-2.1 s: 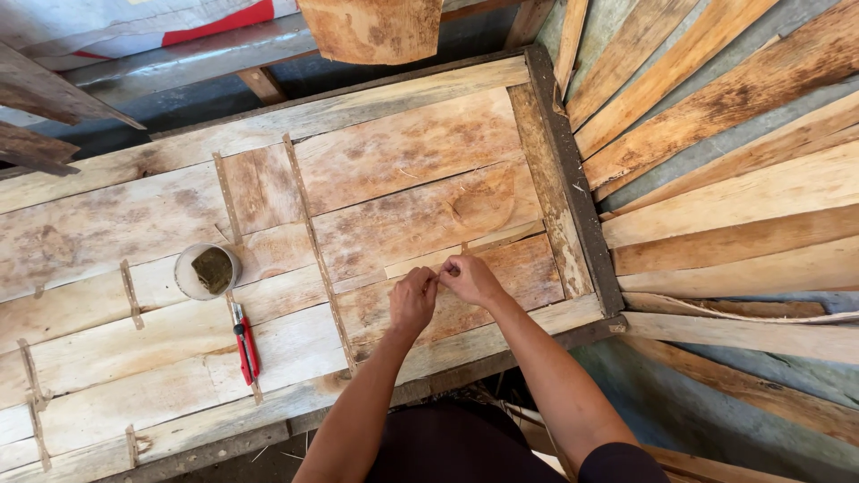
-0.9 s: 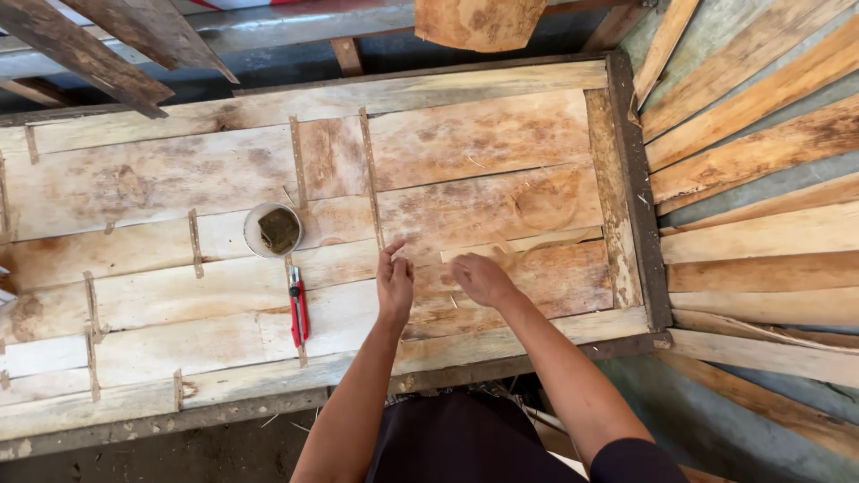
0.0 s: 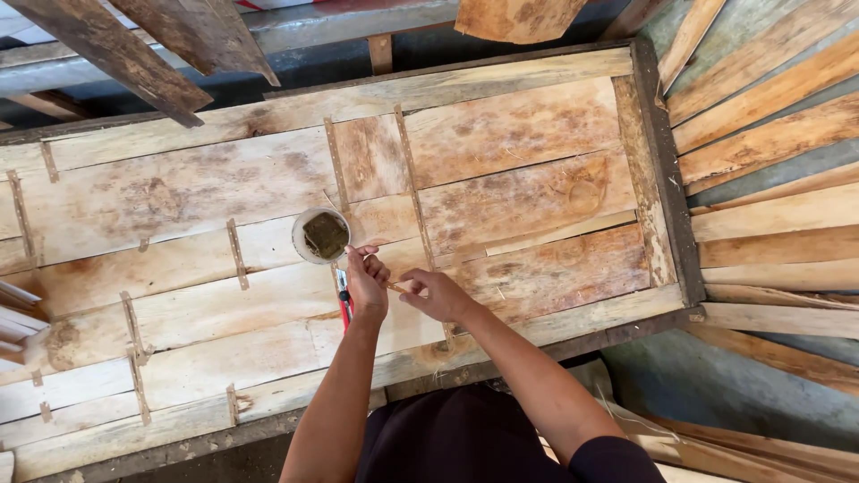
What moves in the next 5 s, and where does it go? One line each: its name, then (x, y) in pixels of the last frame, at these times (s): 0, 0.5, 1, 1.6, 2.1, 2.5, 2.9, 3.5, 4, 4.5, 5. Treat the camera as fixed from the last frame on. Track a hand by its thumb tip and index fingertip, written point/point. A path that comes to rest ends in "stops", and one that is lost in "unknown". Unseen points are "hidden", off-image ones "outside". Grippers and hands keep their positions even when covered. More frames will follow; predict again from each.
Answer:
clear plastic cup with sponge: (322, 235) (322, 235) (322, 235) (322, 235) (324, 235) (445, 193) (521, 187) (524, 184) (519, 186) (519, 190) (526, 188)
long curled brown paper tape: (490, 268) (513, 247) (500, 241) (544, 228) stops
short brown paper tape strip: hidden hidden hidden (442, 245) (318, 249) (407, 230) (518, 212) (531, 199) (517, 194) (510, 194) (518, 205)
left hand: (347, 247)/(374, 254) (392, 251)/(411, 258) (451, 257)/(465, 262) (451, 262)/(449, 260) (327, 263)/(339, 264) (405, 240)/(416, 245) (515, 208)/(521, 227) (527, 204)/(518, 214) (506, 197)/(501, 206) (505, 199)/(492, 210) (518, 215)/(518, 230)
right hand: (402, 301)/(401, 277) (459, 273)/(453, 269) (559, 263)/(565, 251) (449, 252)/(449, 249) (348, 244)/(341, 233) (461, 213)/(462, 205) (543, 214)/(544, 196) (542, 188)/(541, 185) (516, 189)/(533, 177) (509, 189)/(529, 184) (519, 185)/(533, 183)

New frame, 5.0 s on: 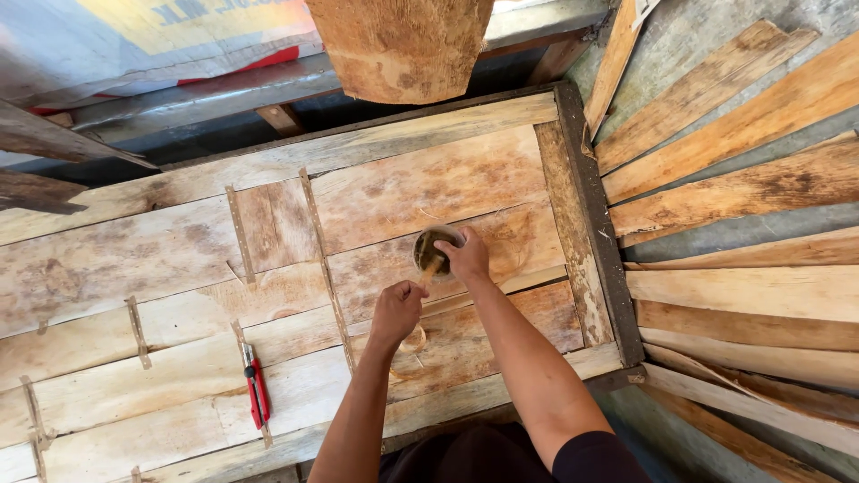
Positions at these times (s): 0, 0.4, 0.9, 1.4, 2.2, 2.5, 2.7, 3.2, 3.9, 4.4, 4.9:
clear plastic cup with sponge: (439, 251) (423, 241) stops
short brown paper tape strip: (431, 270) (459, 249) (503, 242) (531, 216) (538, 162) (538, 167) (539, 169) (540, 166) (539, 140) stops
left hand: (422, 288)/(425, 302) (446, 274)/(451, 289) (496, 263)/(499, 278) (527, 231)/(526, 243) (529, 146)/(526, 121) (527, 141)/(526, 113) (529, 143)/(527, 114) (531, 147)/(535, 119) (527, 151)/(540, 125) stops
right hand: (436, 244)/(453, 240) (488, 229)/(479, 225) (514, 226)/(516, 221) (540, 189)/(540, 191) (543, 135)/(546, 130) (541, 140)/(545, 137) (548, 139)/(550, 136) (555, 132)/(557, 132) (552, 108)/(557, 110) stops

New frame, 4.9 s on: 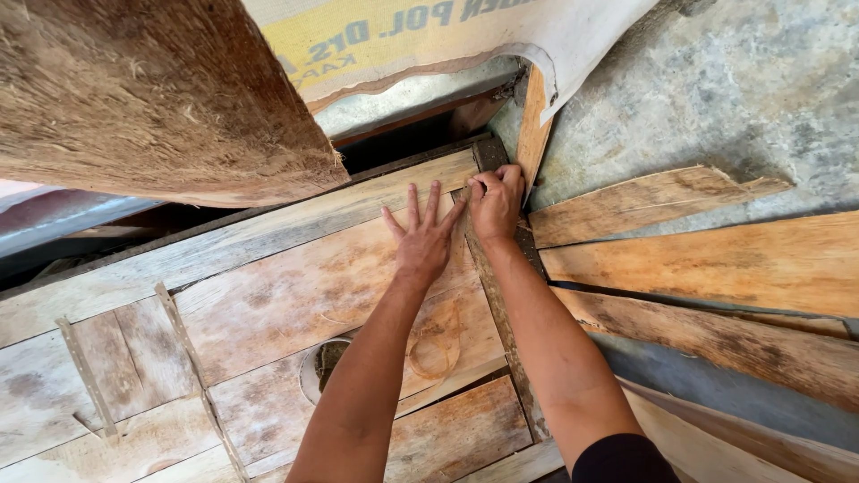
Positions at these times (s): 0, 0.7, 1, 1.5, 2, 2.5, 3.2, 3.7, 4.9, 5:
short brown paper tape strip: (460, 221) (461, 225) (463, 224) (463, 221) (463, 218) (467, 217) (446, 197) (437, 193) (396, 285) (386, 330)
left hand: (444, 231)/(464, 197) (449, 231)/(464, 199) (450, 231)/(465, 200) (448, 225)/(453, 194) (453, 223)/(446, 221) (470, 244)/(464, 253) (430, 215)/(429, 219) (430, 217)/(430, 223) (376, 304)/(374, 307) (352, 340)/(352, 339)
right hand: (471, 180)/(474, 180) (490, 194)/(473, 175) (496, 215)/(469, 187) (467, 194)/(482, 186) (466, 199)/(481, 182) (462, 196)/(477, 179) (464, 198)/(480, 182) (452, 214)/(473, 176) (443, 291)/(444, 284) (429, 321)/(433, 318)

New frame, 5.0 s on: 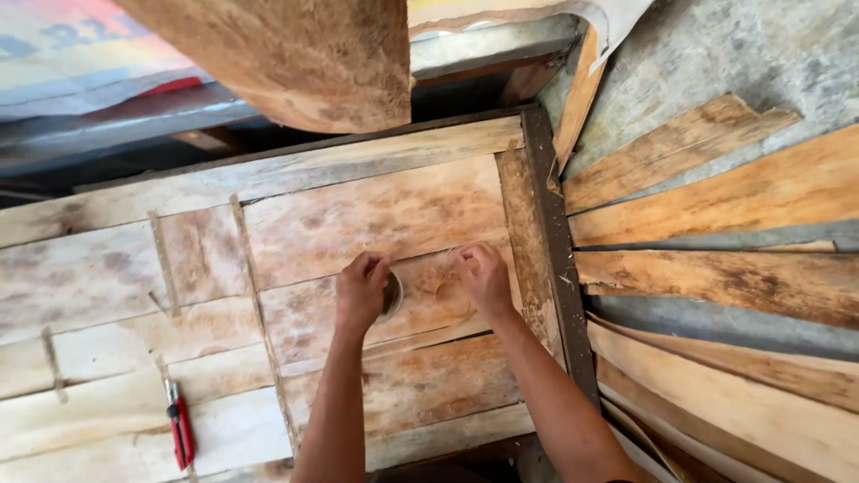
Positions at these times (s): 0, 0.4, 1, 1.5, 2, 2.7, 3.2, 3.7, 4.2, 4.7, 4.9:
clear plastic cup with sponge: (387, 291) (387, 291) (361, 303) (355, 305) (362, 310) stops
short brown paper tape strip: (419, 258) (365, 295) (354, 307) (353, 310) (353, 324) (476, 399) (527, 408) (539, 400) stops
left hand: (388, 259)/(387, 261) (350, 302)/(343, 299) (351, 311)/(346, 305) (346, 320)/(341, 311) (331, 340)/(333, 330) (458, 400)/(459, 393) (515, 415)/(515, 398) (525, 404)/(522, 393) (524, 398)/(527, 384) (520, 392)/(517, 385) (524, 392)/(520, 387)
right hand: (459, 255)/(463, 255) (365, 308)/(382, 277) (358, 298)/(383, 290) (356, 300)/(379, 287) (394, 293)/(397, 291) (493, 391)/(495, 390) (536, 405)/(537, 405) (546, 403)/(543, 404) stops

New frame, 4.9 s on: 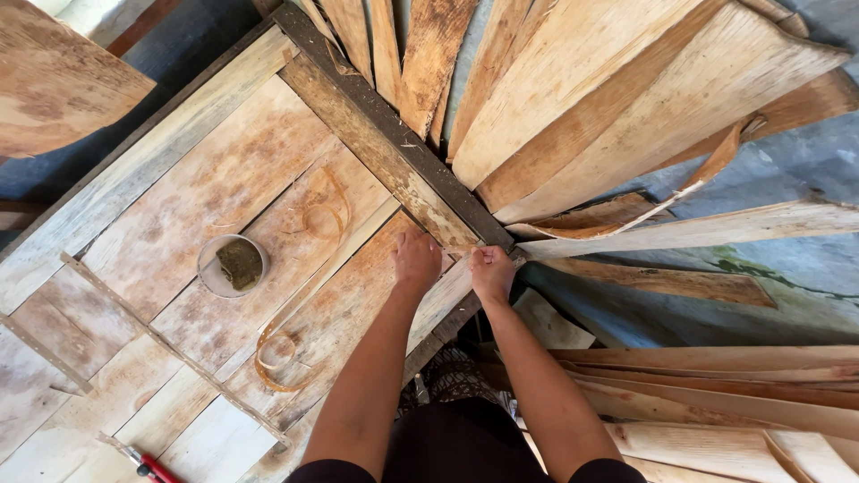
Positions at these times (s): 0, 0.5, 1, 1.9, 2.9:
right hand: (473, 247)/(475, 252) (476, 247)/(480, 254) (473, 254)/(487, 255) (466, 275)/(478, 242) (450, 277)/(470, 244)

